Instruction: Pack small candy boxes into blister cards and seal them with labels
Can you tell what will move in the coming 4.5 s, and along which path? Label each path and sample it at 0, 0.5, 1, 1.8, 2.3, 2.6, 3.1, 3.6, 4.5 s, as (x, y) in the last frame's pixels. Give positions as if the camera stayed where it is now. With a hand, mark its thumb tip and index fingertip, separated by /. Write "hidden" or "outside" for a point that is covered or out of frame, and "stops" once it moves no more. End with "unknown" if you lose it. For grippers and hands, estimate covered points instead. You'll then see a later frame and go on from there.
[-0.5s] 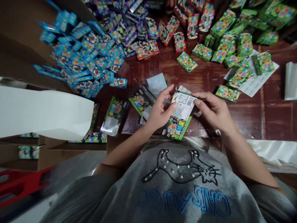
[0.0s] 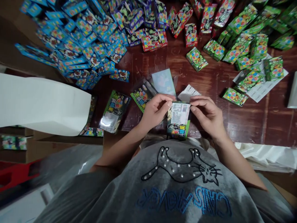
green and black blister card: (179, 120) (182, 121) (185, 118) (189, 120) (186, 122) (181, 77) (191, 107) (183, 125) (186, 128)
white label sheet: (189, 94) (189, 94) (199, 99) (198, 92) (195, 100) stops
left hand: (172, 103)/(170, 102) (182, 103)/(179, 104) (190, 104)/(186, 102) (194, 105)/(195, 102) (192, 113)/(184, 104) (161, 103)/(146, 76) (177, 126)/(169, 104) (181, 118)/(182, 106) (187, 111)/(184, 111)
right hand: (192, 109)/(191, 105) (192, 104)/(194, 105) (206, 95)/(206, 87) (198, 107)/(196, 87) (196, 111)/(199, 82) (212, 109)/(241, 83) (217, 106)/(252, 90) (195, 116)/(220, 87) (198, 115)/(215, 83)

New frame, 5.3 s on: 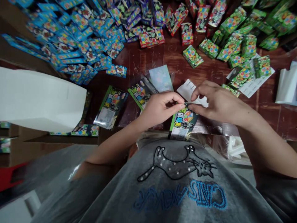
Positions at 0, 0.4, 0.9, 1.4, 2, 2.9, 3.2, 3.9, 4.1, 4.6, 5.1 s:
green and black blister card: (184, 122) (150, 103) (98, 105) stops
green and black blister card: (142, 94) (143, 98) (144, 102) (143, 107) (149, 111) (151, 99) (154, 90) stops
blue candy box: hidden hidden hidden hidden hidden hidden hidden (151, 75) (169, 102) (193, 121) (195, 109)
purple candy box: (158, 14) (158, 14) (158, 14) (158, 14) (158, 14) (158, 14) (158, 14) (162, 17) (201, 92) (209, 121) (205, 110)
left hand: (181, 105)/(180, 106) (132, 94)/(129, 83) (117, 101)/(115, 93) unknown
right hand: (189, 107)/(190, 102) (163, 97)/(157, 83) (139, 92)/(149, 83) (152, 95)/(151, 85) (161, 100)/(170, 100) (156, 90)/(162, 91) (138, 47)/(153, 34) (161, 43)/outside (198, 105)/(204, 85) (205, 132)/(215, 115) (219, 103)/(223, 87)

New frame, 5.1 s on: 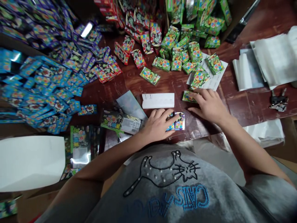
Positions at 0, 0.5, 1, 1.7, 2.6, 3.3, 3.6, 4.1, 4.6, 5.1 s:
green and black blister card: (121, 123) (121, 123) (121, 123) (128, 125) (148, 130) (155, 131) (155, 129) (159, 128) (158, 129) (158, 131)
purple candy box: (179, 121) (179, 122) (179, 122) (179, 122) hidden (178, 126) (177, 126) (175, 125) hidden hidden
red candy box: (138, 59) (139, 60) (198, 117) (192, 119) hidden (187, 127) (187, 127) (181, 124) stops
green candy box: (190, 97) (199, 109) (209, 116) (202, 121) stops
left hand: (175, 132)/(179, 118) (144, 67)/(137, 48) (188, 121)/(199, 106) (125, 129)/(139, 120) (153, 139)/(152, 120) (158, 139)/(160, 121) (159, 139)/(161, 119) (160, 137)/(164, 119) (160, 137)/(163, 118) (161, 140)/(165, 120)
right hand: (189, 112)/(188, 96) (198, 119)/(198, 100) (205, 126)/(207, 104) (194, 135)/(196, 105) (172, 134)/(166, 116) (185, 139)/(179, 116) (183, 137)/(177, 120) (184, 140)/(178, 112) (190, 136)/(180, 118) (188, 136)/(178, 116)

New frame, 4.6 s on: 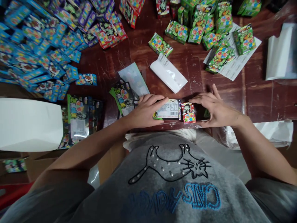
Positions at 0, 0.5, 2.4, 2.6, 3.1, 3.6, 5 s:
green and black blister card: (162, 110) (162, 111) (156, 105) (152, 109) (149, 108) (148, 103) (156, 100)
green candy box: (207, 114) (207, 114) hidden (159, 87) hidden hidden hidden
left hand: (162, 120)/(169, 99) (164, 122)/(171, 102) (151, 91)/(150, 84) (150, 99)/(147, 83) (146, 90)/(148, 90) (148, 87)/(150, 88) (161, 84)/(161, 85)

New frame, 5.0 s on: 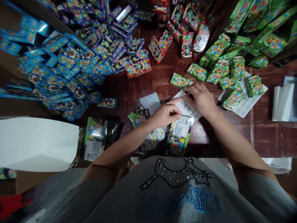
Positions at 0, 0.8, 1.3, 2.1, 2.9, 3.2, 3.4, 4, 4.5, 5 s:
green and black blister card: (179, 135) (179, 135) (180, 134) (181, 150) (166, 111) (180, 143) (174, 146) (170, 154) (171, 155) (171, 158)
left hand: (181, 116)/(180, 117) (181, 115)/(179, 116) (181, 115)/(180, 116) (180, 134)/(183, 130) (152, 141)/(138, 118) (172, 153)/(166, 132) (169, 140)/(161, 122) (164, 139)/(162, 133) (166, 139)/(165, 138) (168, 144)/(169, 140)
right hand: (185, 96)/(184, 91) (197, 94)/(198, 93) unknown

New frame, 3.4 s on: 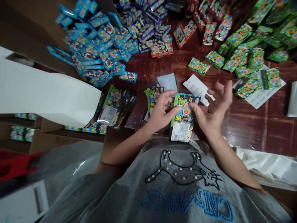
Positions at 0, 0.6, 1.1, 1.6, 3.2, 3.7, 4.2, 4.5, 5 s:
green and black blister card: (184, 117) (178, 124) (179, 124) (179, 125) (172, 126) (102, 101) (100, 101) stops
green and black blister card: (154, 97) (154, 97) (154, 97) (154, 97) (154, 97) (157, 106) (166, 110) (167, 122) (166, 112)
left hand: (181, 107)/(176, 91) (176, 105)/(174, 102) (178, 103)/(177, 105) (179, 109)/(181, 108) (175, 117)/(179, 104) (114, 89)/(107, 83) (161, 108)/(162, 102) (162, 113)/(157, 102) (169, 111)/(168, 97)
right hand: (189, 106)/(226, 80) (188, 113)/(222, 84) (190, 106)/(221, 75) (194, 118)/(225, 91) (184, 113)/(181, 86) (155, 105)/(153, 87) (161, 103)/(164, 90) (165, 114)/(168, 108) (170, 109)/(177, 108)

